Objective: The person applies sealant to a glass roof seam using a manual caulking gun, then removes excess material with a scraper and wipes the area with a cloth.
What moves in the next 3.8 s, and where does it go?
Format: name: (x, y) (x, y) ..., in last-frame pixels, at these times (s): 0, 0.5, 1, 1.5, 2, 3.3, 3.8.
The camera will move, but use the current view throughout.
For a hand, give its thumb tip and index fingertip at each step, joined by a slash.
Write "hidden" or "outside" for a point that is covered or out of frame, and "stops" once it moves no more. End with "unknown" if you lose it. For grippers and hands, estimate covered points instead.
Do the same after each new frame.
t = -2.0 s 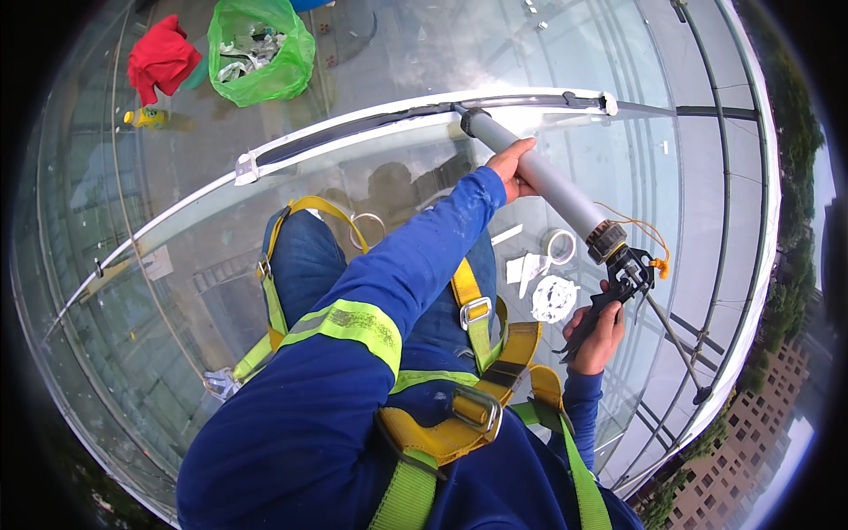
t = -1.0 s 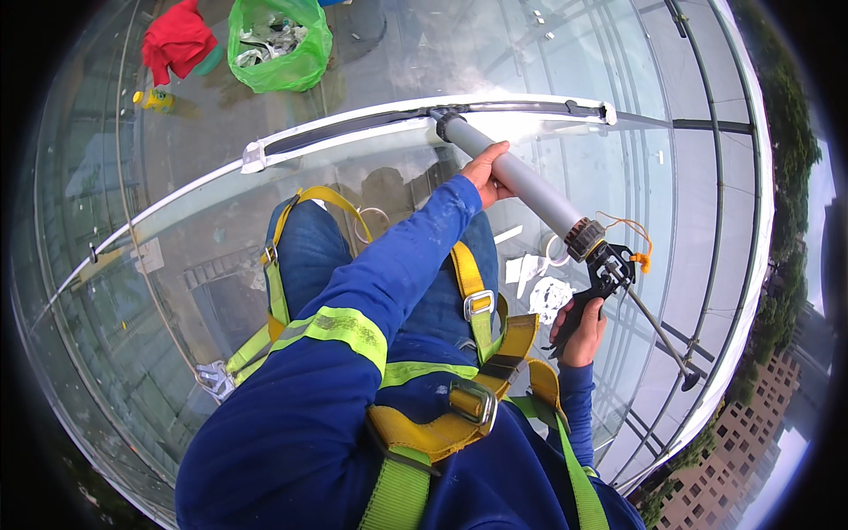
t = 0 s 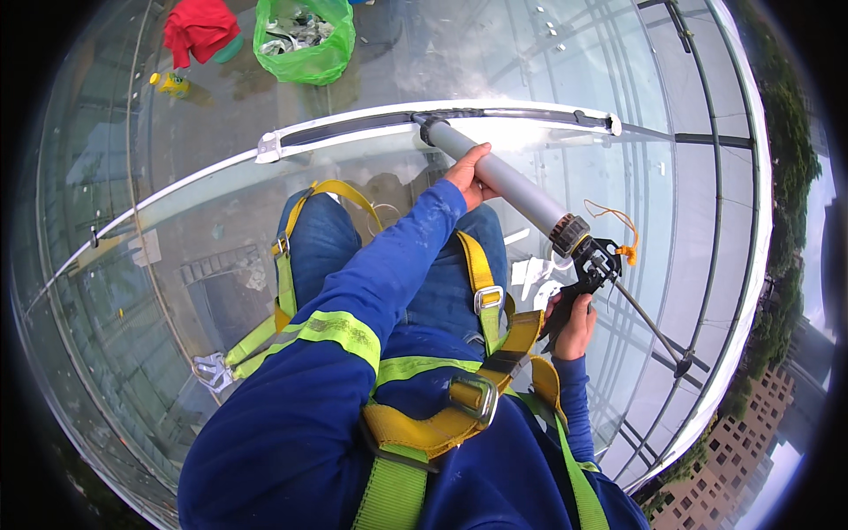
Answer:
manual caulking gun: (549, 215) (538, 216) (565, 225) (586, 228) (595, 220) (522, 378) (515, 386)
left hand: (485, 144)/(494, 154) (474, 145)/(482, 154) (511, 147)/(516, 157) (543, 150)/(542, 161) (540, 145)/(544, 159) (506, 303)/(503, 286) (477, 255)/(475, 244)
right hand: (588, 292)/(554, 299) (582, 293)/(552, 290) (590, 301)/(571, 288) (600, 299)/(587, 291) (612, 299)/(649, 288) (501, 390)/(517, 391) (509, 363)/(521, 374)

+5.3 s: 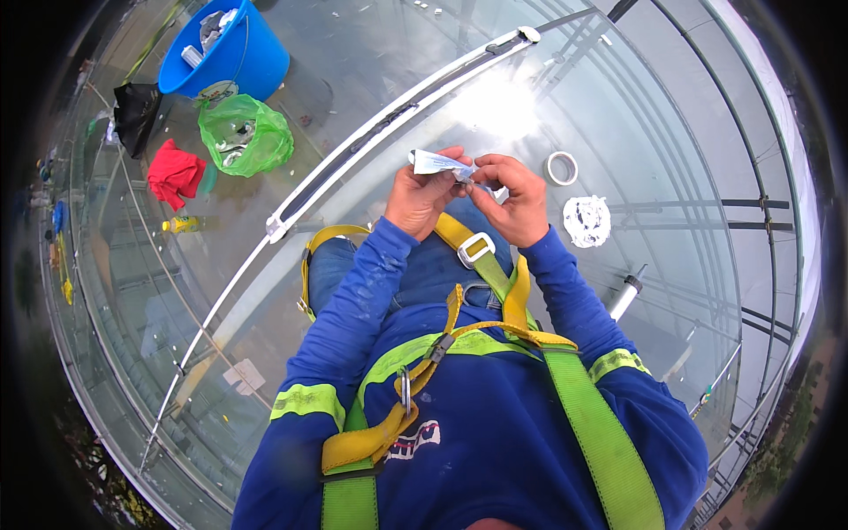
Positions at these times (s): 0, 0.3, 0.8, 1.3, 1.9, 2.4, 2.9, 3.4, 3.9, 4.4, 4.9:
flat metal scraper: (464, 174) (427, 192) (391, 200) (362, 208) (384, 196) (478, 86) (352, 160) (381, 133) (426, 103) (455, 80) (485, 65)
small folded newspaper piece: (436, 163) (414, 162) (387, 147) (357, 159) (287, 218) (239, 149) (231, 210) (240, 187) (365, 170) (430, 203) (437, 226)
left hand: (452, 181)/(457, 151) (413, 177)/(416, 169) (365, 185)/(370, 178) (333, 185)/(341, 191) (280, 224)/(281, 219) (236, 155)/(237, 153) (228, 211)/(225, 205) (237, 186)/(235, 181) (362, 155)/(361, 153) (429, 186)/(428, 181) (439, 207)/(436, 202)
right hand: (481, 186)/(482, 176) (430, 201)/(432, 193) (381, 212)/(388, 221) (366, 226)/(375, 237) (371, 216)/(364, 209) (482, 107)/(475, 97) (360, 165)/(364, 165) (387, 140)/(394, 141) (433, 109)/(438, 110) (462, 84)/(472, 86) (492, 70)/(502, 71)

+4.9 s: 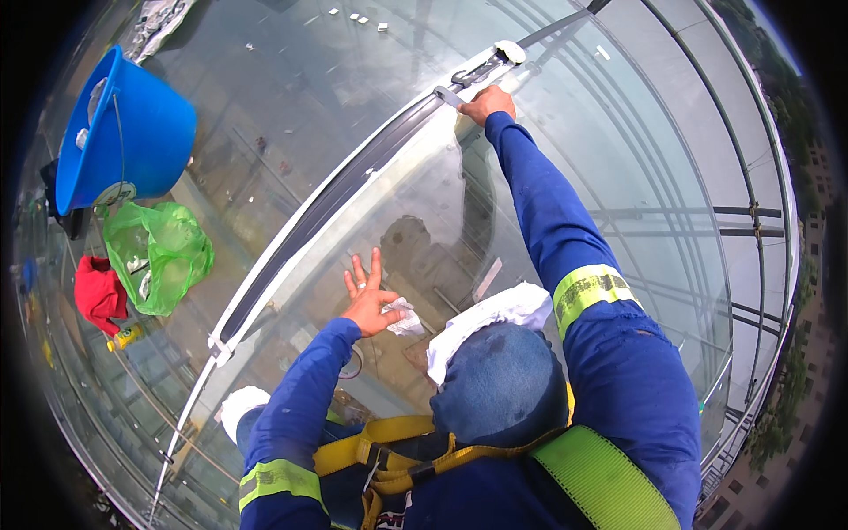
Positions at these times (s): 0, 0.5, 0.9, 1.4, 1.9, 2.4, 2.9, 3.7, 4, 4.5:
flat metal scraper: (450, 98) (475, 81) (496, 67) (484, 81) (359, 174) (405, 119) (508, 62) (482, 80) (465, 91) (502, 74)
small folded newspaper piece: (404, 318) (438, 287) (441, 290) (443, 282) (429, 303) (415, 322) (403, 339) stops
left hand: (404, 317)/(400, 306) (434, 281)/(427, 274) (439, 284)/(429, 274) (439, 278)/(431, 270) (412, 316)/(410, 309) (401, 320)/(399, 313) (408, 348)/(404, 337) stops
right hand: (461, 107)/(475, 107) (488, 91)/(501, 89) (509, 79)/(513, 76) (485, 90)/(489, 84) (369, 183)/(373, 173) (411, 132)/(412, 121) (527, 74)/(515, 62) (500, 95)/(488, 82) (481, 109)/(471, 93) (503, 90)/(499, 81)

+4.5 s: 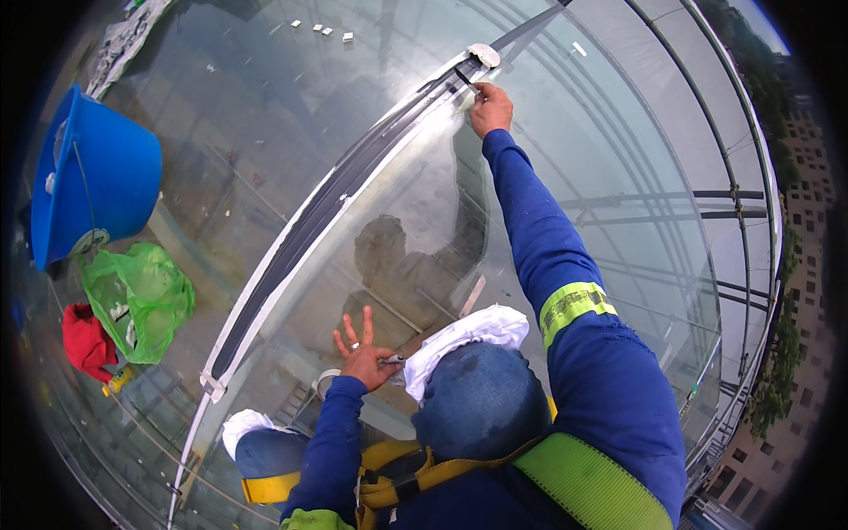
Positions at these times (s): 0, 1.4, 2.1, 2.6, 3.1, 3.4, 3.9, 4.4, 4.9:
flat metal scraper: (466, 82) (355, 171) (304, 185) (361, 175) (338, 200) (315, 225) (281, 271) (244, 330) (225, 355)
small folded newspaper piece: (394, 360) (371, 364) (116, 438) (118, 435) (122, 442) (120, 451) (126, 471) (132, 487) (134, 492)
left hand: (396, 369)/(391, 359) (360, 363)/(359, 353) (112, 437)/(110, 426) (117, 444)/(114, 433) (118, 450)/(116, 437) (119, 459)/(114, 446) unknown
right hand: (468, 99)/(464, 90) (368, 180)/(371, 168) (326, 193)/(324, 182) (377, 193)/(367, 174) (353, 218)/(345, 201) (331, 244)/(323, 228) (297, 289)/(289, 272) (260, 343)/(253, 331) (237, 362)/(238, 353)

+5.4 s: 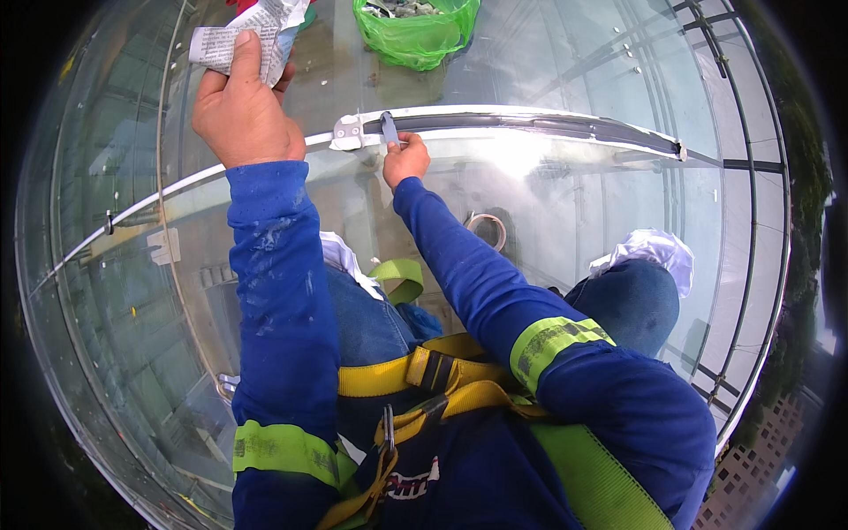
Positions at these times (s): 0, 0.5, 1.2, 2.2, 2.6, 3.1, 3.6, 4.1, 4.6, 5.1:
flat metal scraper: (390, 130) (569, 130) (386, 129) (381, 131) (371, 135) (401, 100) (399, 0) (357, 7) (383, 42) outside
small folded newspaper piece: (249, 42) (304, 12) (278, 23) (264, 34) (258, 39) (306, 28) (375, 16) (350, 21) (345, 29) outside
left hand: (248, 37)/(244, 32) (315, 4)/(312, 1) (283, 16)/(282, 14) unknown
right hand: (393, 144)/(400, 139) (567, 138)/(573, 137) (390, 143)/(395, 139) (375, 150)/(381, 144) (377, 147)/(382, 142) (406, 113)/(405, 109) (419, 19)/(419, 11) (407, 42)/(405, 30) (396, 50)/(400, 44) (516, 10)/(511, 11)

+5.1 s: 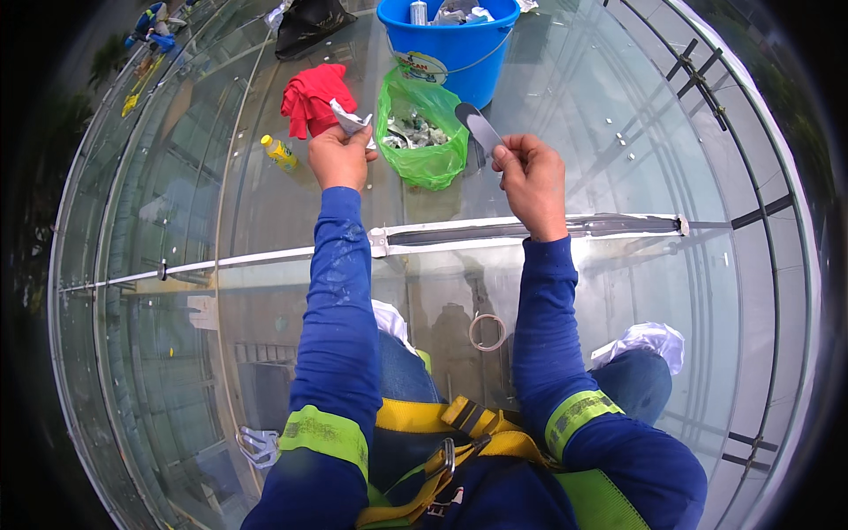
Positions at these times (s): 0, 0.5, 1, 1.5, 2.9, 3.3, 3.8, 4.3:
flat metal scraper: (481, 130) (540, 100) (507, 148) (500, 146) (548, 82) (431, 85) (416, 130) (423, 95)
small folded newspaper piece: (351, 121) (419, 129) (419, 129) (419, 129) hidden hidden hidden hidden
larger newspaper piece: hidden hidden hidden hidden (396, 84) (417, 90) (386, 108) (398, 105)
left hand: (369, 126)/(368, 129) (446, 23)/(439, 15) (451, 8)/outside outside (370, 94)/(355, 91) (368, 108)/(396, 79) (384, 107)/(385, 99) (377, 108)/(392, 99)
right hand: (498, 146)/(497, 146) (543, 115)/(545, 115) (511, 159)/(514, 156) (508, 157)/(510, 155) (533, 100)/(527, 98) (452, 108)/(445, 103) (424, 139)/(427, 135) (456, 117)/(453, 117)

